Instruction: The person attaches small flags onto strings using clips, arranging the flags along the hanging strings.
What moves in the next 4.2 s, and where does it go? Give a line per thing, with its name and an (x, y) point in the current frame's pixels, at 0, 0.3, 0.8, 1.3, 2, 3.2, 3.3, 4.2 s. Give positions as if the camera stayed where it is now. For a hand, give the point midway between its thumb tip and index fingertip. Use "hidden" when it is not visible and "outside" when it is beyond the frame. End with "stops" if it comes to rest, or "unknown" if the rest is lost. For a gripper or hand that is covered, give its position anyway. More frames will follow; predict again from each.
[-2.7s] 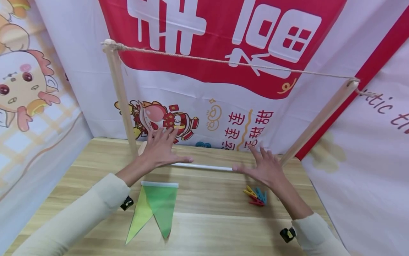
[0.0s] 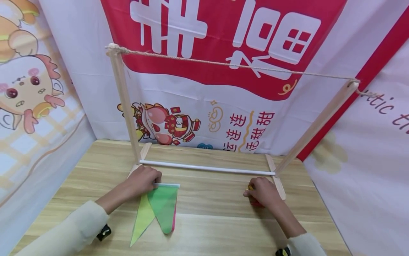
green pennant flag: (164, 204) (163, 201) (163, 195) (169, 187) (170, 170) (175, 148) (175, 147) (175, 127)
yellow clothespin: (251, 188) (249, 187) (251, 183) (253, 179) (251, 165) (240, 145) (238, 143) (226, 114)
left hand: (155, 185) (155, 181) (159, 175) (162, 169) (162, 151) (162, 130) (163, 128) (160, 110)
right hand: (243, 190) (243, 189) (244, 185) (245, 179) (243, 166) (230, 148) (228, 145) (215, 116)

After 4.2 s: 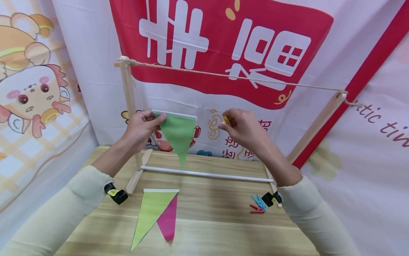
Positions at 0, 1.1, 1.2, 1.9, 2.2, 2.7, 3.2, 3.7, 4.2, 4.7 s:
green pennant flag: (178, 132) (176, 113) (176, 112) (172, 102) (172, 98) (172, 93) (171, 89) stops
yellow clothespin: (226, 120) (215, 100) (213, 98) (204, 82) (201, 80) (190, 67) (181, 56) (173, 55) (170, 60) (169, 65)
left hand: (164, 116) (160, 92) (160, 91) (155, 80) (153, 76) (152, 72) (150, 69) stops
right hand: (215, 122) (206, 94) (205, 92) (197, 76) (195, 72) (185, 59) (177, 46) (170, 43) (167, 47) (163, 53)

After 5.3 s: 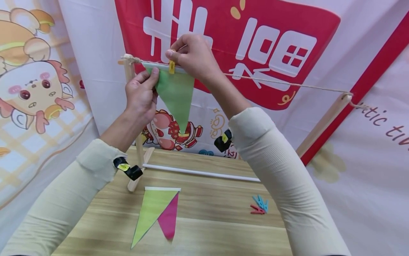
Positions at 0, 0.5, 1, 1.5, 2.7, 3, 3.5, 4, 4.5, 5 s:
left hand: (154, 67) (154, 67) (155, 68) (159, 72) (162, 85) (163, 88) (165, 91) (169, 96) (172, 106) (174, 116)
right hand: (166, 53) (166, 51) (169, 55) (181, 55) (198, 72) (200, 81) (207, 93) (209, 103) (215, 114) (221, 125)

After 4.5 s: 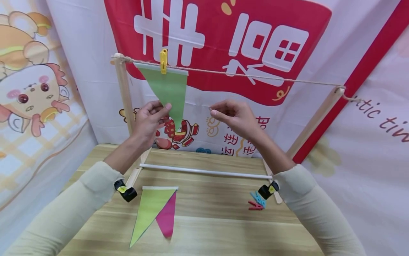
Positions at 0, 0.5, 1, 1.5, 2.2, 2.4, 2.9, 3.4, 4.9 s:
left hand: (166, 104) (168, 114) (171, 124) (171, 131) (172, 144) (172, 148) (167, 157) (168, 164) (158, 189)
right hand: (208, 111) (215, 123) (220, 136) (220, 149) (224, 160) (226, 164) (231, 172) (242, 179) (247, 207)

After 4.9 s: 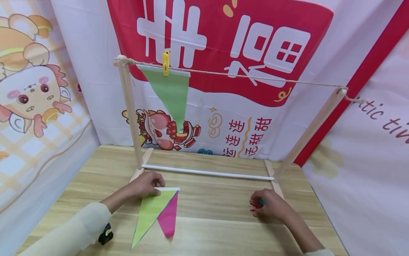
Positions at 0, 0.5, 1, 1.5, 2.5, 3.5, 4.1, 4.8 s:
yellow pennant flag: (153, 207) (150, 204) (147, 202) (148, 202) (146, 195) (160, 182) (174, 169) (185, 160)
red clothespin: (255, 208) (254, 207) (254, 207) (254, 204) (254, 194) (253, 184) (252, 175) (251, 160)
blue pennant flag: hidden (148, 220) (145, 218) (146, 219) (147, 206) stops
left hand: (160, 190) (158, 187) (159, 186) (158, 186) (158, 178) (166, 169) (174, 160) (182, 152)
right hand: (248, 208) (248, 209) (248, 209) (247, 209) (245, 193) (245, 184) (245, 173) (244, 161)

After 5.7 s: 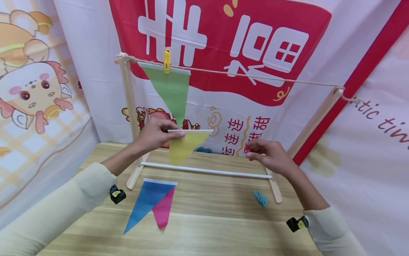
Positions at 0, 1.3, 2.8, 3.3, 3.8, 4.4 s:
yellow pennant flag: (186, 143) (188, 126) (200, 110) (203, 103) (203, 99) (204, 95)
red clothespin: (247, 149) (245, 137) (238, 114) (236, 104) (234, 93) (230, 78)
left hand: (181, 134) (181, 113) (192, 96) (193, 88) (192, 84) (194, 81)
right hand: (242, 151) (238, 139) (232, 115) (230, 103) (227, 89) (223, 71)

